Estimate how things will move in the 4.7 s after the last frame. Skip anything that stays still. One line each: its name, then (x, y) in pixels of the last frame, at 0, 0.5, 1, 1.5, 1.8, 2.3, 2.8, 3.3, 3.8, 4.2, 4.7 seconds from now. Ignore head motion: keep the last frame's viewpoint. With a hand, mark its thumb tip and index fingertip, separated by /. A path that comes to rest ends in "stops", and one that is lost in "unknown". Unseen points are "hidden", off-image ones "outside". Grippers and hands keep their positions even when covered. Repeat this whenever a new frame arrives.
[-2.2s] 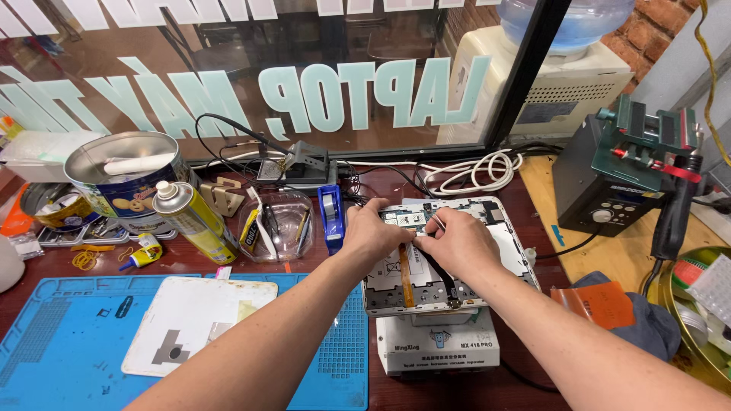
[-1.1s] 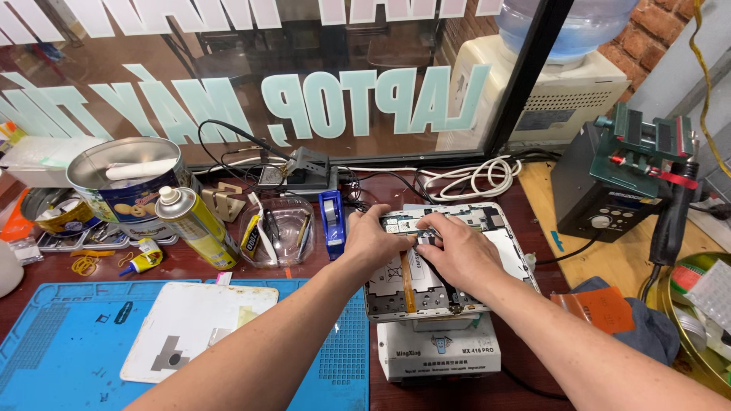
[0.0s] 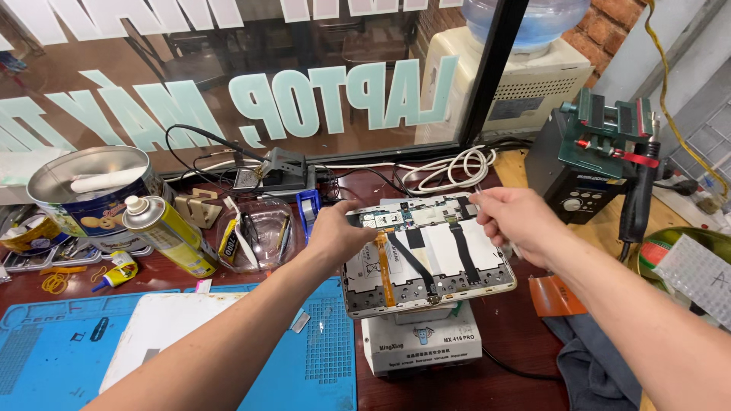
curved metal tweezers: (443, 218) (484, 214) (476, 207) (473, 215) (471, 218) (471, 216) (473, 220) (460, 205) (388, 212) (428, 208) (472, 216)
small piece of yellowish tape: (451, 219) (451, 219) (451, 219) (451, 219) (451, 219) (457, 215) (457, 217) (360, 205) (273, 279) (222, 323) (227, 320)
left hand: (375, 233)/(360, 203) (422, 271)/(409, 228) (446, 252)/(439, 234) (462, 248)/(456, 227) (462, 248)/(456, 227) (451, 215)/(451, 214) (447, 220)/(448, 220) (353, 210)/(350, 204) (193, 318)/(189, 319) (206, 325)/(214, 320) (236, 269)/(235, 268)
right hand: (476, 197)/(467, 206) (481, 223)/(483, 217) (474, 211)/(475, 205) (479, 222)/(475, 212) (478, 224)/(472, 216) (476, 220)/(470, 215) (476, 227)/(476, 223) (464, 212)/(463, 202) (389, 222)/(388, 213) (425, 215)/(427, 206) (469, 224)/(470, 223)

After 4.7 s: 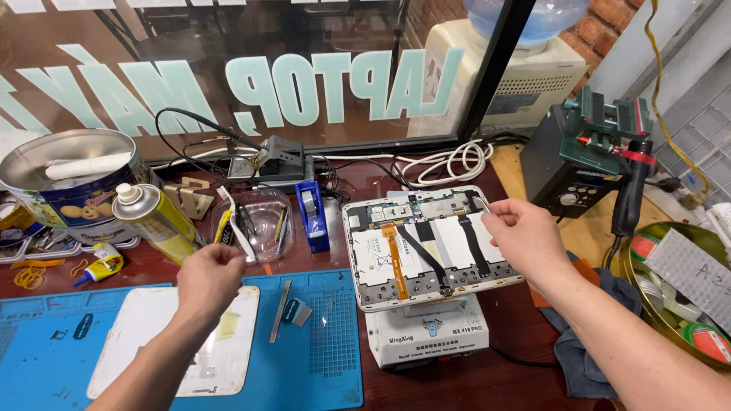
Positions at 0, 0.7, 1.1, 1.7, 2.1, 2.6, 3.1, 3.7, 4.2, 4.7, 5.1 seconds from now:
curved metal tweezers: (487, 209) (515, 213) (512, 214) (510, 214) (512, 214) (509, 217) (510, 215) (510, 215) (510, 216) (512, 213) (484, 206)
left hand: (239, 263)/(238, 262) (364, 251)/(365, 254) (364, 250)/(363, 254) (366, 253)/(361, 256) (366, 254)/(361, 259) (355, 248)/(361, 255) (359, 252)/(361, 259) (361, 255)/(358, 262) (359, 255)/(360, 261) (358, 250)/(367, 254) (371, 248)/(337, 212)
right hand: (484, 217)/(484, 216) (496, 222)/(495, 219) (497, 222)/(496, 218) (497, 222)/(495, 229) (497, 224)/(497, 231) (495, 224)/(495, 235) (496, 222)/(496, 233) (496, 222)/(495, 231) (495, 222)/(495, 231) (497, 219)/(496, 225) (474, 221)/(475, 209)

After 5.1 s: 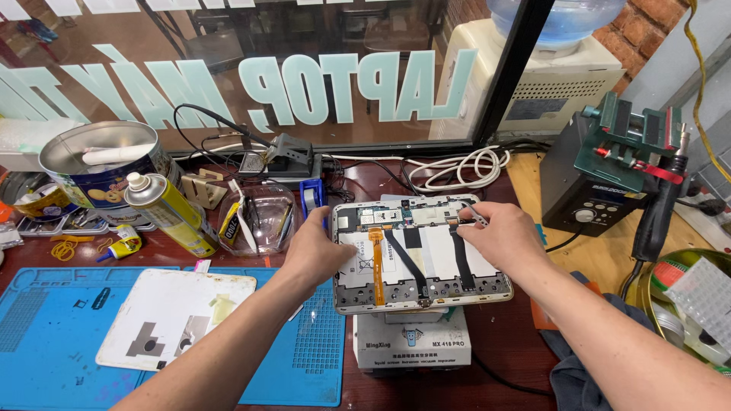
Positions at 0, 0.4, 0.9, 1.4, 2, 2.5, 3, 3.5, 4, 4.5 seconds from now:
curved metal tweezers: (475, 217) (473, 215) (418, 229) (406, 236) (402, 213) (370, 217) (372, 218) (391, 210) (397, 226) (384, 253)
left hand: (352, 249)/(326, 211) (354, 252)/(326, 212) (363, 241)/(325, 212) (382, 261)/(329, 206) (377, 241)/(353, 231) (377, 244)/(353, 234) (378, 246)/(355, 233) (379, 246)/(359, 232) (375, 245)/(366, 236) (369, 231)/(357, 235)
right hand: (462, 231)/(466, 219) (448, 234)/(473, 223) (399, 247)/(418, 244) (405, 253)/(407, 233) (394, 223)/(394, 213) (380, 229)/(374, 219) (382, 229)/(371, 211) (388, 219)/(383, 208) (399, 237)/(396, 222) (379, 266)/(376, 238)

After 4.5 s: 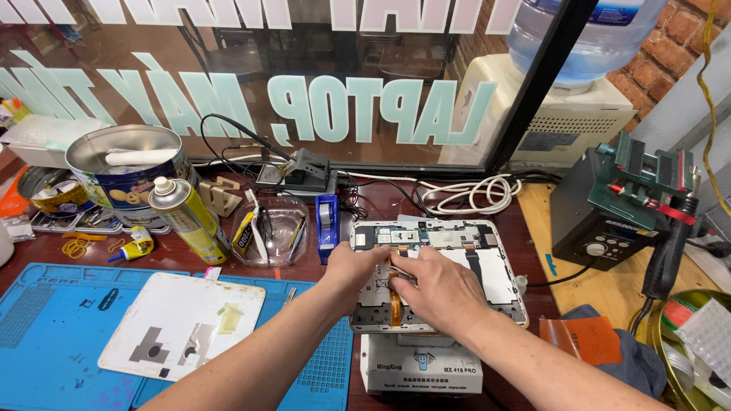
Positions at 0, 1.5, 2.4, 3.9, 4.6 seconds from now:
opened tablet with exposed battery and ribbon cables: (435, 273) (438, 271) (426, 273) (432, 281) (418, 249)
curved metal tweezers: (401, 272) (485, 239) (528, 242) (453, 203) (490, 202)
left hand: (387, 249)/(373, 252) (474, 315)/(473, 269) (426, 257)/(410, 224) (356, 269)/(370, 264) (378, 177)/(379, 186)
right hand: (396, 284)/(394, 256) (476, 250)/(477, 239) (499, 251)/(499, 258) (446, 223)/(446, 225) (464, 214)/(460, 219)

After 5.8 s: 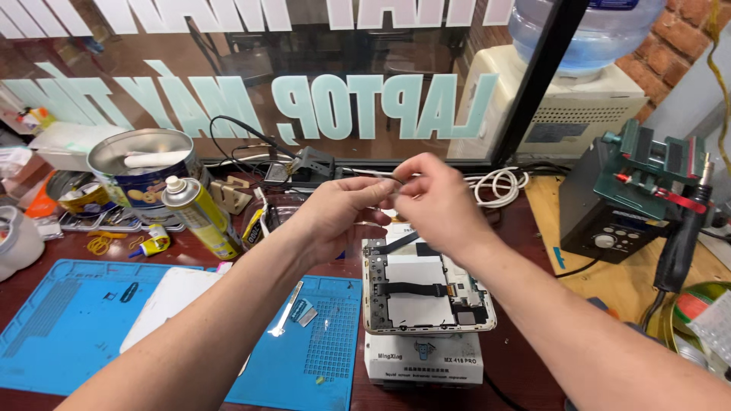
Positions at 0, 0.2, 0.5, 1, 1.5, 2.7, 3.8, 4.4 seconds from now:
curved metal tweezers: (380, 176) (332, 229) (287, 313) (307, 296) stops
gold precision screwdriver: (276, 216) (276, 216) (276, 216) (267, 208) (262, 202) (531, 227) (502, 255) (503, 259)
left hand: (384, 184)/(388, 195) (320, 206)/(322, 212) (297, 290)/(292, 303) (290, 239)/(289, 237) (297, 238)/(291, 236) (426, 290)/(424, 257) (434, 319)/(430, 256) (430, 315)/(431, 262)
right hand: (401, 199)/(401, 182) (362, 219)/(365, 192) (410, 236)/(409, 223) (395, 230)/(395, 226) (411, 224)/(408, 219) (515, 220)/(545, 196) (510, 245)/(515, 242) (508, 248)/(520, 238)

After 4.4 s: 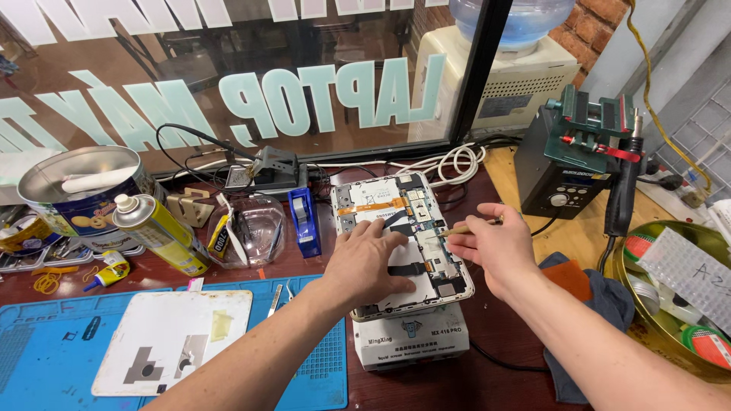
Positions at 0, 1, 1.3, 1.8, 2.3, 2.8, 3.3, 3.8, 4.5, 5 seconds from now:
white tablet back cover: (172, 342) (172, 342) (172, 342) (172, 342) (172, 342) (172, 342) (172, 342) (172, 342) (155, 364) (160, 359)
gold precision screwdriver: (466, 227) (420, 221) (409, 224) (409, 227) (414, 215) (425, 226) (432, 221) (398, 217) (393, 220) (407, 219)
left hand: (408, 294)/(402, 243) (407, 296)/(401, 245) (408, 297)/(400, 244) (409, 296)/(402, 242) (406, 297)/(399, 245) (407, 294)/(400, 243) (406, 293)/(395, 235) (300, 248)/(300, 249) (230, 308)/(229, 305) (231, 297)/(228, 299)
right hand: (471, 218)/(480, 207) (414, 229)/(433, 222) (412, 224)/(402, 212) (405, 222)/(390, 214) (412, 224)/(397, 213) (424, 228)/(405, 218) (429, 216)/(423, 206) (405, 203)/(402, 194) (398, 207)/(396, 200) (414, 206)/(411, 198)

